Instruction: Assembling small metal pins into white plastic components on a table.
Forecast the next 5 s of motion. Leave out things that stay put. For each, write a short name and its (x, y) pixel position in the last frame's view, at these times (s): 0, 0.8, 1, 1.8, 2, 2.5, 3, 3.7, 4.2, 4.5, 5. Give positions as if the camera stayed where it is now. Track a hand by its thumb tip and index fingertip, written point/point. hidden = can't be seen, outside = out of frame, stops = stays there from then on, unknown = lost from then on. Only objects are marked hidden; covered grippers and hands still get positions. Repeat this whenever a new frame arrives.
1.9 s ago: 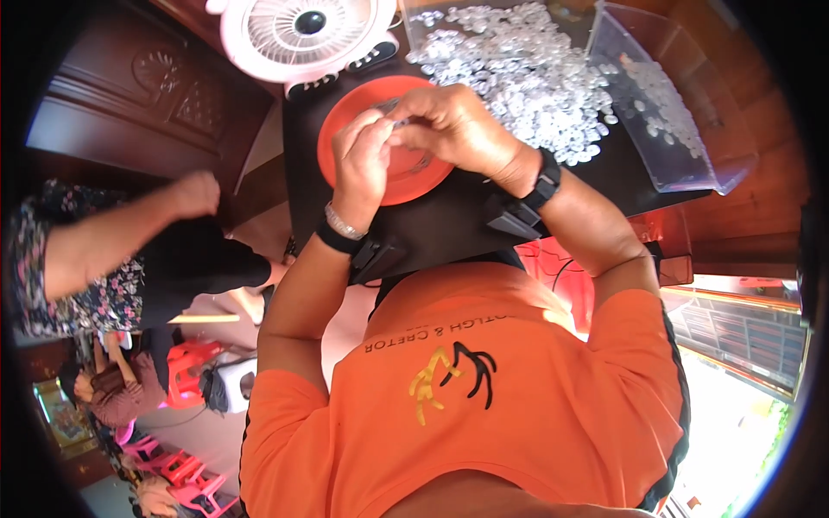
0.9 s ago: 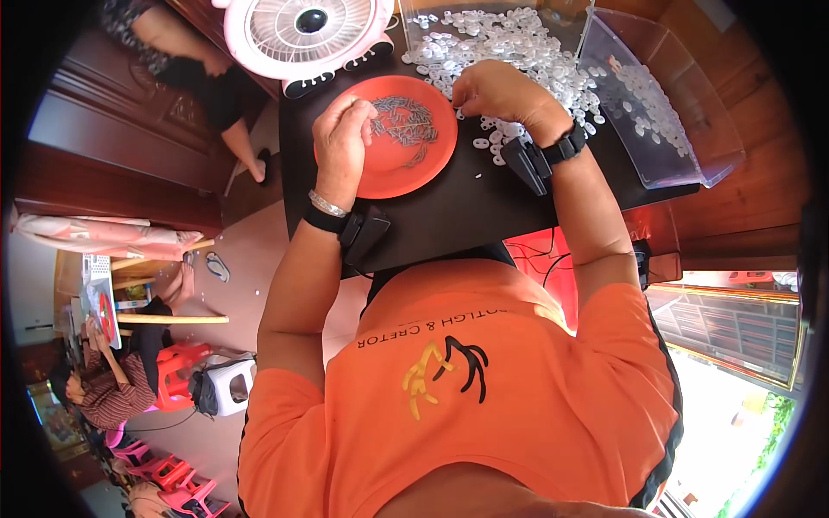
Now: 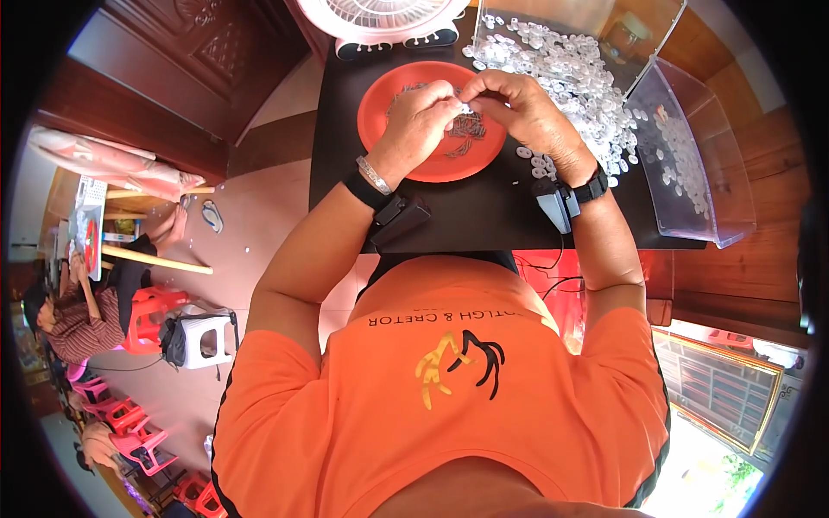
white plastic component: (464, 107) (448, 92) (448, 92) (442, 86) (436, 83) (420, 75) (416, 68) (418, 73) (431, 78) (445, 92) (457, 102)
left hand: (456, 99)/(457, 112) (448, 97)/(450, 112) (447, 95)/(448, 113) (437, 88)/(442, 104) (445, 95)/(451, 110) (414, 73)/(425, 88) (413, 66)/(424, 78) (416, 70)/(425, 84) (427, 75)/(436, 90) (441, 84)/(448, 102) (452, 97)/(457, 117)
right hand: (475, 103)/(468, 98) (461, 102)/(456, 90) (464, 111)/(458, 101) (452, 110)/(453, 88) (452, 111)/(452, 92) (444, 131)/(440, 119) (433, 157)/(431, 155) (439, 152)/(436, 149) (460, 110)/(450, 101) (474, 80)/(467, 86) (465, 89)/(460, 98)

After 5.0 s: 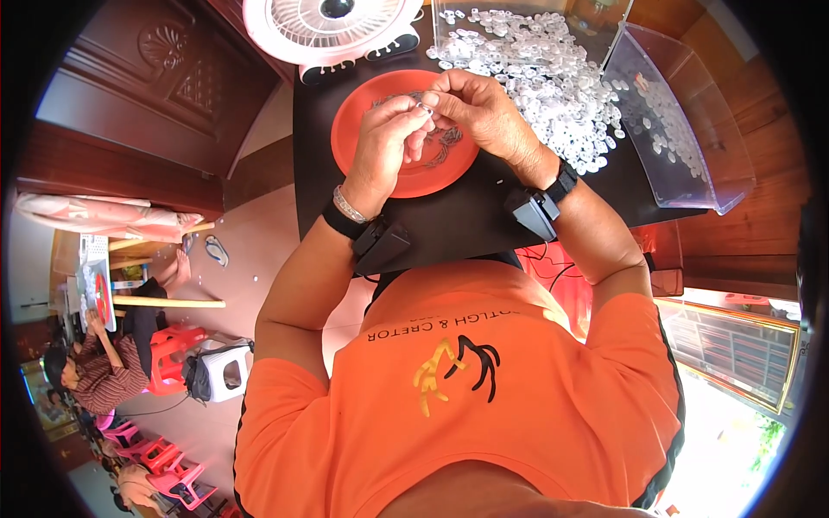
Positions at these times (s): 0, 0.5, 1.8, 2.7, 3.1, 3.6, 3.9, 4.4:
left hand: (418, 106)/(427, 126) (421, 109)/(426, 127) (406, 100)/(412, 120) (401, 98)/(417, 113) (405, 101)/(416, 117) (408, 107)/(416, 123) stops
right hand: (430, 96)/(427, 105) (432, 96)/(429, 105) (486, 82)/(480, 73) (435, 107)/(425, 104) (438, 94)/(432, 93) (438, 94)/(426, 87) (437, 94)/(426, 88) unknown

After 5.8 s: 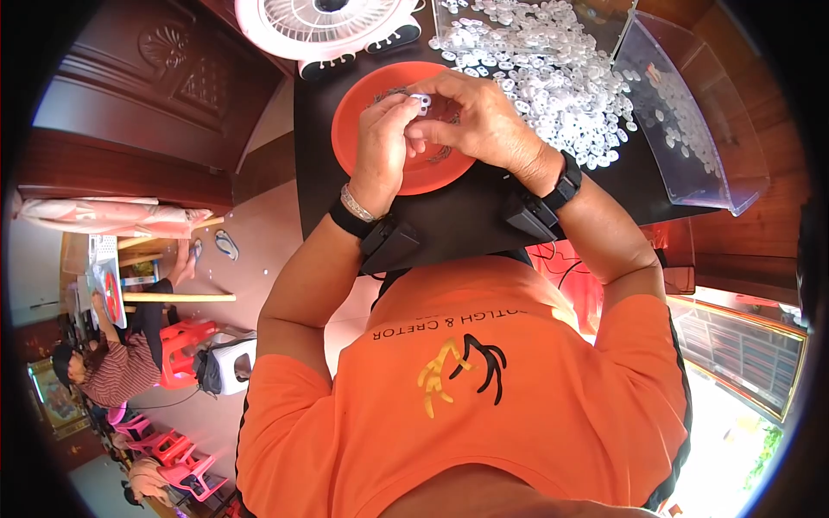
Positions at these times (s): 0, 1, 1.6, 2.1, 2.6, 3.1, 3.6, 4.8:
white plastic component: hidden hidden hidden hidden (405, 88) (394, 88) (377, 87) (417, 95)
left hand: (411, 99)/(427, 109) (408, 99)/(427, 113) (396, 92)/(417, 107) (399, 89)/(419, 106) (394, 85)/(418, 96) (389, 86)/(399, 94) (373, 89)/(380, 97) (411, 93)/(418, 102)
right hand: (421, 126)/(417, 97) (444, 92)/(442, 71) (530, 51)/(527, 39) (504, 82)/(501, 79) (414, 97)/(410, 89) (410, 93)/(410, 84) (426, 122)/(421, 114) (423, 82)/(437, 89)

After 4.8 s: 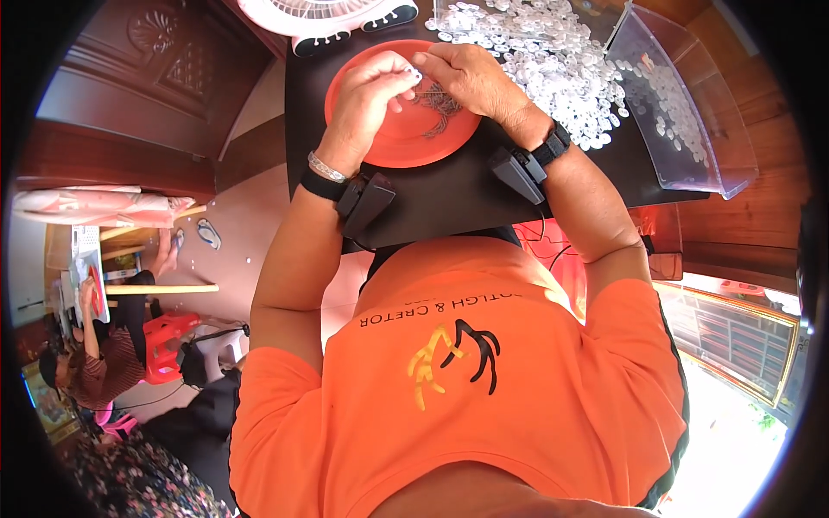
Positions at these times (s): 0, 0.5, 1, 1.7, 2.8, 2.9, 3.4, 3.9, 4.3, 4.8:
white oval plastic component: hidden hidden hidden hidden hidden hidden hidden hidden (464, 52) (442, 51)
left hand: (406, 72)/(413, 80) (400, 71)/(410, 80) (415, 81)/(419, 90) (392, 70)/(398, 78) (401, 82)/(400, 96) stops
right hand: (418, 62)/(431, 69) (412, 59)/(415, 85) (411, 67)/(417, 94) (420, 75)/(414, 76) (421, 72)/(417, 74) (419, 75)/(416, 76) (422, 78)/(427, 81) (498, 36)/(497, 35) (468, 54)/(469, 49) (447, 50)/(439, 44)

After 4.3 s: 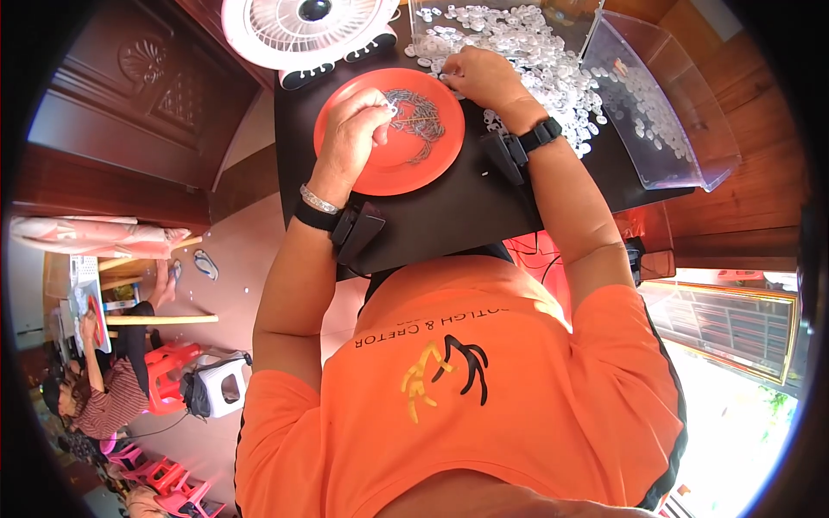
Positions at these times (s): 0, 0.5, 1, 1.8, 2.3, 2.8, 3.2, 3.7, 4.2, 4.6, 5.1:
white oval plastic component: (444, 76) (422, 76) (401, 93) (395, 100) (393, 98) (395, 102) (397, 103) hidden hidden hidden hidden
left hand: (385, 110)/(384, 123) (387, 107)/(386, 122) (388, 107)/(389, 122) (391, 108)/(392, 124) (380, 100)/(394, 108) (380, 100)/(392, 110) (381, 100)/(389, 118) (375, 96)/(392, 111) (378, 96)/(391, 113) (376, 95)/(391, 112) (387, 93)/(400, 108)
right hand: (449, 78)/(449, 72) (427, 75)/(420, 70) (408, 87)/(398, 84) (404, 99)/(392, 95) (395, 120)/(391, 95) (391, 118)/(389, 95) (391, 118)/(392, 100) (406, 88)/(407, 77) (536, 14)/(543, 8) (459, 69)/(457, 66) (409, 89)/(405, 84)

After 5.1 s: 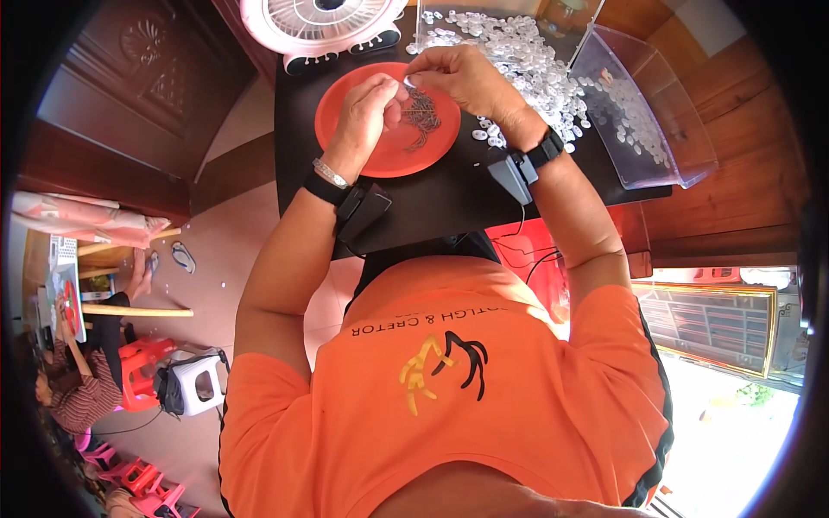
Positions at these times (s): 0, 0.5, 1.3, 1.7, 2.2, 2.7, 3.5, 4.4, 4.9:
white plastic component: (409, 82) (393, 81) (372, 76) (373, 76) (385, 85) (397, 93) (399, 100) (389, 91) (390, 90)
left hand: (393, 83)/(404, 99) (385, 75)/(401, 83) (369, 75)/(373, 91) (369, 77)/(373, 90) (381, 83)/(385, 98) (394, 94)/(395, 107) (396, 96)/(397, 111) (383, 91)/(383, 108) (383, 89)/(385, 107)
right hand: (414, 81)/(409, 78) (403, 89)/(391, 77) (410, 108)/(406, 103) (393, 117)/(390, 111) (409, 79)/(405, 75) (403, 74)/(403, 87) (394, 85)/(402, 99) (485, 69)/(489, 67) (469, 72)/(473, 68)

